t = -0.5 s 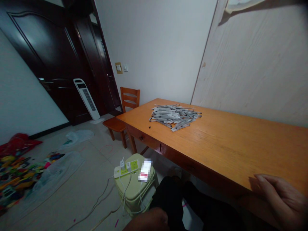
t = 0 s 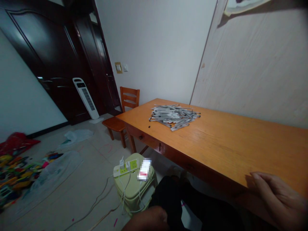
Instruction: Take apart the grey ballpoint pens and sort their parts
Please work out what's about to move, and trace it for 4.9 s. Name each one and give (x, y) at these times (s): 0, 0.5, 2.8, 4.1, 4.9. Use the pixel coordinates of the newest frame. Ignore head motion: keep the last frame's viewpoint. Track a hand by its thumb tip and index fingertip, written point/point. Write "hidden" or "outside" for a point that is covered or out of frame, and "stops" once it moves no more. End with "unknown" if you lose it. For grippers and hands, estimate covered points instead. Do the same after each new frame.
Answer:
left hand: outside outside (193, 127)/(192, 128) (189, 124)/(189, 123) (221, 111)/(217, 119)

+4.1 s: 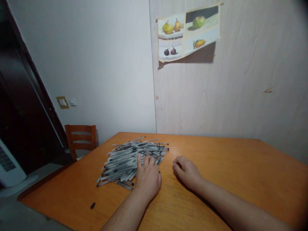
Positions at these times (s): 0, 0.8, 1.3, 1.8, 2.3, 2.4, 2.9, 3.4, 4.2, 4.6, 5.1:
grey translucent pen barrel: hidden (187, 174) (194, 165) (200, 163) (206, 169) (206, 169) (209, 169) (203, 170) (189, 166) (187, 168) (186, 165)
small grey pen tip cone: hidden hidden hidden hidden hidden hidden hidden hidden (213, 165) (206, 173) (206, 174)
left hand: (159, 173)/(159, 170) (188, 152)/(187, 161) (190, 152)/(188, 153) (190, 160)/(190, 162) (206, 173)/(207, 178) (208, 173)/(210, 177) (211, 174)/(215, 181) (209, 173)/(207, 183) (194, 158)/(195, 160) (187, 156)/(190, 157) (184, 154)/(187, 155)
right hand: (176, 165)/(175, 169) (199, 172)/(196, 182) (199, 175)/(199, 182) (215, 163)/(217, 168) (217, 161)/(208, 165) (215, 161)/(207, 167) (218, 161)/(211, 170) (232, 154)/(224, 160) (210, 166)/(213, 170) (205, 174)/(208, 178) (206, 175)/(207, 180)

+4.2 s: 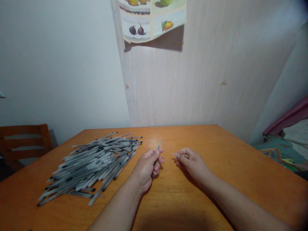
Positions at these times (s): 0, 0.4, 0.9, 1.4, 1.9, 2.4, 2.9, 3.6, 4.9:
grey translucent pen barrel: (156, 159) (154, 160) (154, 158) (154, 156) (155, 151) (163, 152) (169, 158) (154, 154) (156, 158)
small grey pen tip cone: (176, 155) (172, 163) (172, 164) (171, 165) (171, 165) (171, 165) (171, 165) (172, 162) (170, 150)
left hand: (161, 150)/(162, 151) (155, 149)/(158, 149) (152, 147)/(156, 147) (151, 147)/(153, 147) (152, 145)/(152, 144) (156, 147)/(155, 145) (165, 162)/(168, 159) (158, 151)/(158, 156) (161, 151)/(161, 156)
right hand: (176, 155)/(178, 158) (173, 162)/(175, 166) (174, 163)/(175, 167) (178, 156)/(176, 161) (170, 162)/(166, 172) (175, 156)/(174, 164) (175, 155)/(178, 163) (174, 161)/(176, 164) (171, 148)/(174, 153)

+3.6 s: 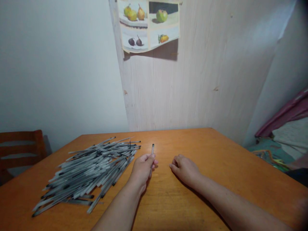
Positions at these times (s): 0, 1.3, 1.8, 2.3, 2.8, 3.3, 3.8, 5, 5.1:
grey translucent pen barrel: (153, 158) (155, 162) (163, 156) (172, 162) stops
small grey pen tip cone: (171, 166) (169, 154) stops
small black pen end cap: (153, 145) (156, 146) (166, 148) (176, 156) (176, 157) (177, 156) (177, 158) stops
left hand: (157, 155)/(157, 160) (160, 155)/(160, 160) (166, 159)/(167, 162) (172, 169)/(174, 170) (172, 168)/(173, 176) (172, 168)/(172, 176) (172, 169)/(172, 177) stops
right hand: (172, 165)/(175, 167) (169, 152)/(173, 157) (169, 143)/(170, 152) (175, 150)/(182, 161) (176, 154)/(182, 163) (176, 152)/(183, 163) (175, 154)/(182, 164) (176, 155)/(180, 162) (177, 151)/(180, 163)

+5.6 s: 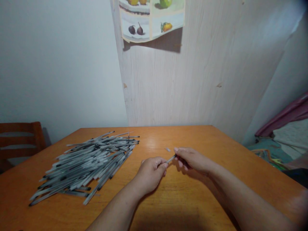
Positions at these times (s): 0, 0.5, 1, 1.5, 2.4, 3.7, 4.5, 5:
grey translucent pen barrel: (170, 160) (169, 160) (160, 154) (156, 153) (159, 154) (155, 150) (140, 146) (146, 149)
left hand: (169, 165)/(167, 174) (168, 166)/(166, 174) (160, 158)/(160, 166) (157, 157)/(156, 163) (159, 158)/(159, 162) (154, 146)/(155, 149) (141, 142)/(142, 147) (149, 146)/(149, 152)
right hand: (174, 149)/(178, 163) (173, 152)/(178, 162) (173, 151)/(176, 151) (172, 153)/(172, 155) (175, 148)/(177, 153) (163, 157)/(164, 160) (176, 157)/(179, 162) (175, 157)/(179, 161)

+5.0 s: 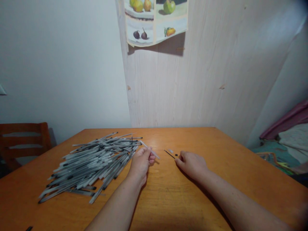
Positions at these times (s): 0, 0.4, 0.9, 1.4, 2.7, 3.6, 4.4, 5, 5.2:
grey translucent pen barrel: (150, 150) (155, 152) (170, 148) (187, 150) (181, 144) (185, 150) stops
left hand: (153, 147)/(153, 153) (157, 149)/(157, 156) (163, 152)/(163, 156) (166, 160)/(168, 159) (161, 156)/(163, 156) (149, 157)/(148, 155) (135, 163)/(128, 153) (129, 161)/(124, 152) (127, 161)/(123, 152)
right hand: (178, 159)/(182, 163) (171, 158)/(174, 162) (176, 154)/(177, 159) (191, 152)/(192, 155) (181, 149)/(182, 151) (162, 157)/(163, 160) (120, 141)/(125, 136) (116, 141)/(123, 140) (116, 141)/(123, 140)

